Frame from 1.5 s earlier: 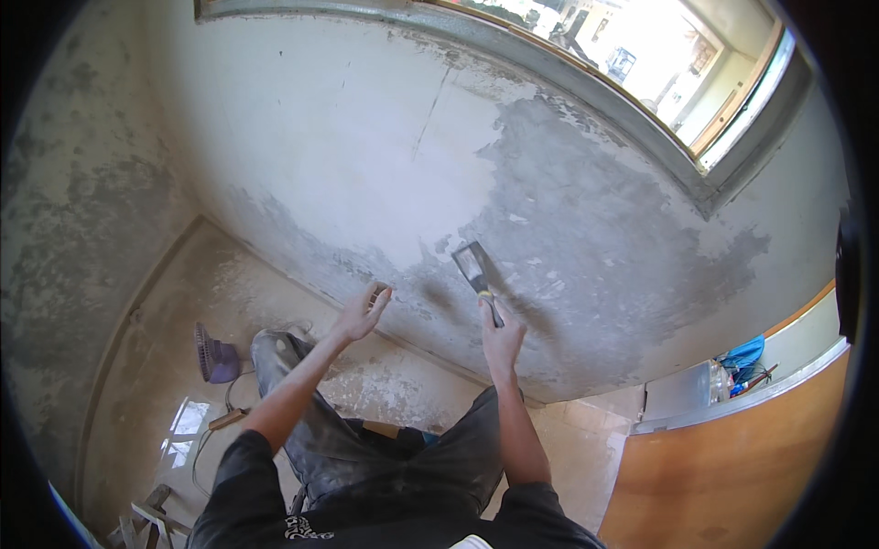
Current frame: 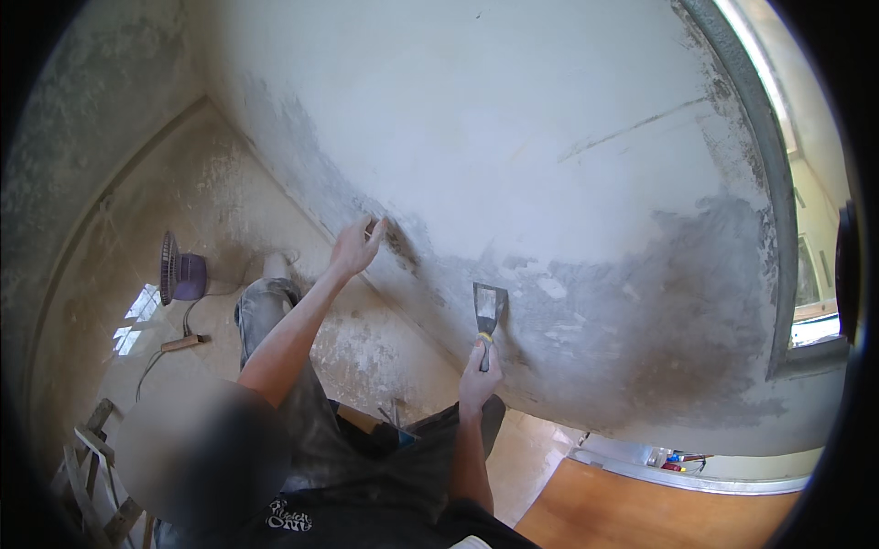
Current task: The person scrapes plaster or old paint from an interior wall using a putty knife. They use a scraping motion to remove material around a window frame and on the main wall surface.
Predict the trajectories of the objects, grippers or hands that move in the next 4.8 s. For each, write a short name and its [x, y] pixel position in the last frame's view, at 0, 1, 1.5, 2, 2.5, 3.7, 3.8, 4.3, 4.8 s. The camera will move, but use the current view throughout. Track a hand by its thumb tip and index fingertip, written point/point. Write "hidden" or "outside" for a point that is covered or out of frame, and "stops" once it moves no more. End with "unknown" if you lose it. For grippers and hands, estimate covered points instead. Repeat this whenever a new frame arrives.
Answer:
putty knife with black and yellow handle: [486, 318] [552, 348] [577, 313] [582, 308] [581, 301] [554, 257] [563, 272] [531, 212] [564, 236]
left hand: [384, 220]/[376, 224] [373, 215]/[367, 224] [375, 217]/[367, 228] [372, 225]/[362, 236] [372, 228]/[362, 236] [381, 229]/[371, 236] [371, 225]/[360, 231] [372, 221]/[363, 227] [382, 219]/[374, 229]
right hand: [480, 343]/[482, 337] [537, 378]/[560, 361] [578, 360]/[594, 329] [586, 357]/[604, 323] [576, 346]/[599, 316] [562, 308]/[580, 271] [564, 325]/[582, 287] [541, 266]/[553, 225] [570, 285]/[588, 246]

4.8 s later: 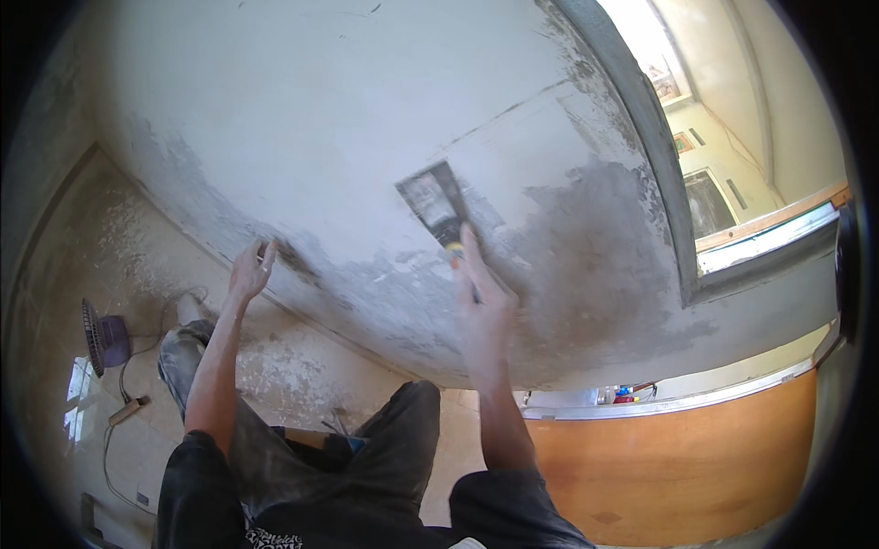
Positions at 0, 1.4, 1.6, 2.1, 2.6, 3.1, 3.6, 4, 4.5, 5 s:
putty knife with black and yellow handle: [442, 224] [492, 216] [442, 174] [560, 293] [357, 159] [458, 233] [493, 271] [489, 260] [394, 195] [523, 302]
right hand: [458, 267]/[467, 228] [512, 257]/[526, 220] [470, 229]/[478, 185] [568, 335]/[581, 304] [381, 199]/[380, 162] [474, 272]/[484, 236] [502, 312]/[515, 279] [500, 300]/[512, 267] [410, 238]/[422, 198] [533, 333]/[544, 307]

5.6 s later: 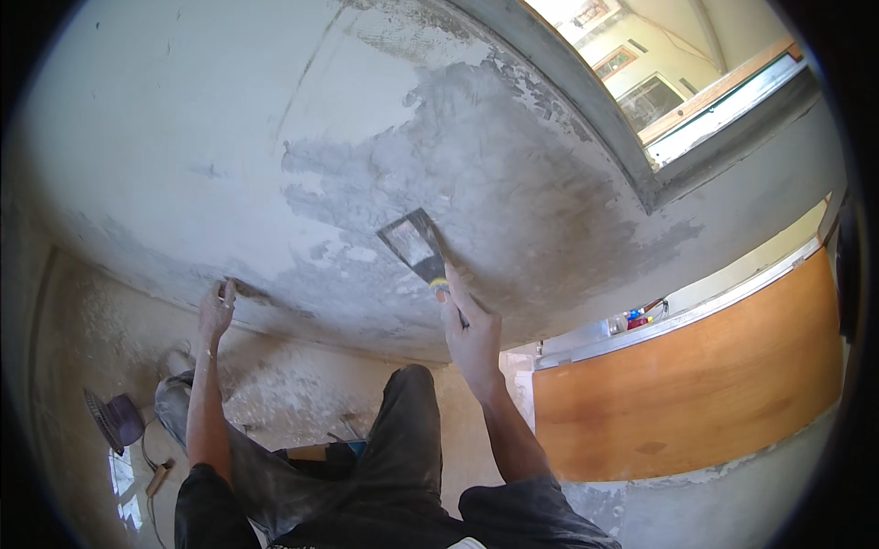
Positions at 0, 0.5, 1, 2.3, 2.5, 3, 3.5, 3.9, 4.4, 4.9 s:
putty knife with black and yellow handle: [426, 261] [425, 272] [389, 267] [374, 270] [430, 273] [465, 258] [474, 255] [437, 258] [434, 288] [414, 291]
left hand: [232, 282]/[231, 293] [231, 282]/[229, 292] [230, 284]/[230, 291] [234, 288]/[231, 302] [228, 285]/[226, 298] [237, 287]/[234, 298] [241, 288]/[238, 298] [245, 290]/[241, 302] stops
right hand: [443, 298]/[448, 267] [439, 302]/[446, 276] [389, 302]/[401, 275] [373, 298]/[364, 311] [443, 305]/[443, 303] [490, 290]/[498, 277] [499, 282]/[512, 265] [466, 284]/[482, 273] [464, 324]/[470, 309] [427, 323]/[437, 308]

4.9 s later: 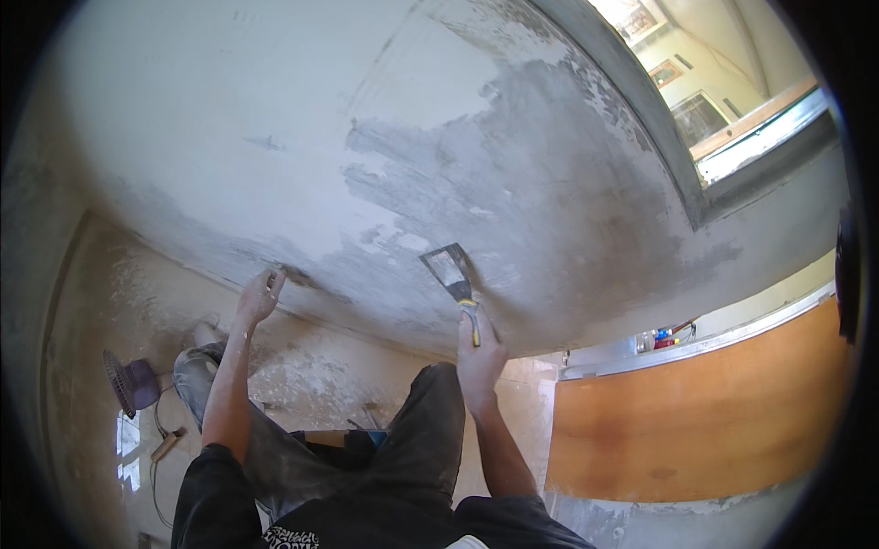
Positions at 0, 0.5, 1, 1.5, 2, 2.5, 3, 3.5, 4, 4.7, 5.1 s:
putty knife with black and yellow handle: [457, 285] [418, 285] [422, 303] [399, 289] [405, 288] [389, 284] [390, 284] [416, 287] [392, 285] [379, 272] [408, 283]
left hand: [283, 273]/[277, 281] [289, 279]/[282, 282] [284, 279]/[275, 285] [293, 282]/[286, 292] [406, 287]/[407, 301] [382, 287]/[371, 284] [386, 285]/[375, 284] [418, 281]/[421, 293] [393, 289]/[385, 285] [371, 274]/[355, 273] [414, 282]/[407, 287]
right hand: [467, 319]/[478, 305] [421, 315]/[426, 306] [415, 327]/[413, 330] [386, 314]/[380, 319] [388, 322]/[390, 315] [339, 328]/[344, 316] [352, 323]/[355, 315] [408, 314]/[403, 308] [363, 319]/[360, 309] [319, 305]/[321, 301] [382, 307]/[383, 301]

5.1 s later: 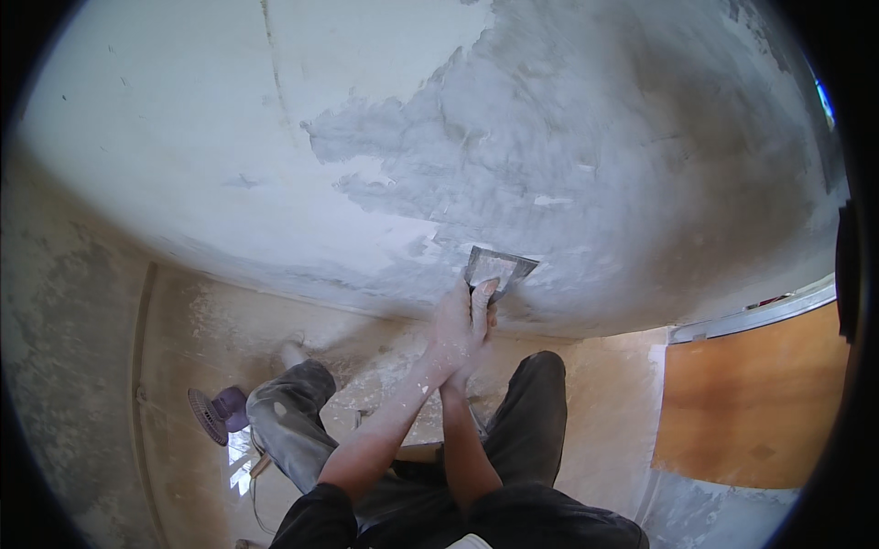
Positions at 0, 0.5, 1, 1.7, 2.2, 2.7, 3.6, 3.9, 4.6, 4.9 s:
putty knife with black and yellow handle: [489, 281] [504, 284] [475, 300] [481, 289] [488, 295] [485, 286] [476, 272] [467, 285] [464, 245] [464, 251]
left hand: [494, 283]/[488, 286] [499, 289]/[509, 303] [476, 303]/[469, 309] [484, 291]/[483, 307] [489, 295]/[485, 315] [486, 291]/[489, 308] [478, 284]/[476, 303] [466, 286]/[461, 295] [471, 243]/[473, 265] [465, 254]/[464, 276]
right hand: [463, 312]/[464, 305] [508, 319]/[493, 311] [458, 336]/[449, 333] [470, 326]/[458, 322] [469, 337]/[460, 331] [478, 324]/[464, 322] [467, 319]/[457, 320] [451, 320]/[443, 313] [446, 286]/[443, 271] [444, 304]/[447, 287]

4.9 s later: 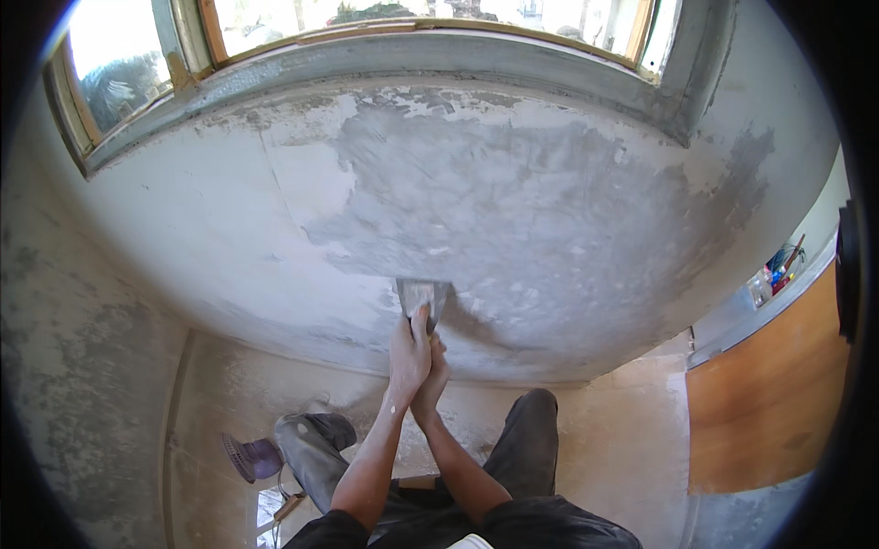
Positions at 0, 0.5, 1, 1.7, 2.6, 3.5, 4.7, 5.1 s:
putty knife with black and yellow handle: [424, 305] [425, 306] [425, 297] [587, 324] [539, 322] [537, 318] [485, 341] [490, 347]
left hand: [419, 305]/[428, 323] [426, 304]/[434, 326] [406, 299]/[421, 311] [308, 363]/[325, 374] [323, 364]/[333, 378] [335, 361]/[341, 377] stops
right hand: [414, 345]/[417, 332] [419, 347]/[426, 335] [424, 327]/[430, 318] [594, 347]/[597, 345] [548, 343]/[555, 341] [540, 340]/[549, 338] [479, 351]/[470, 365] [486, 357]/[477, 367]

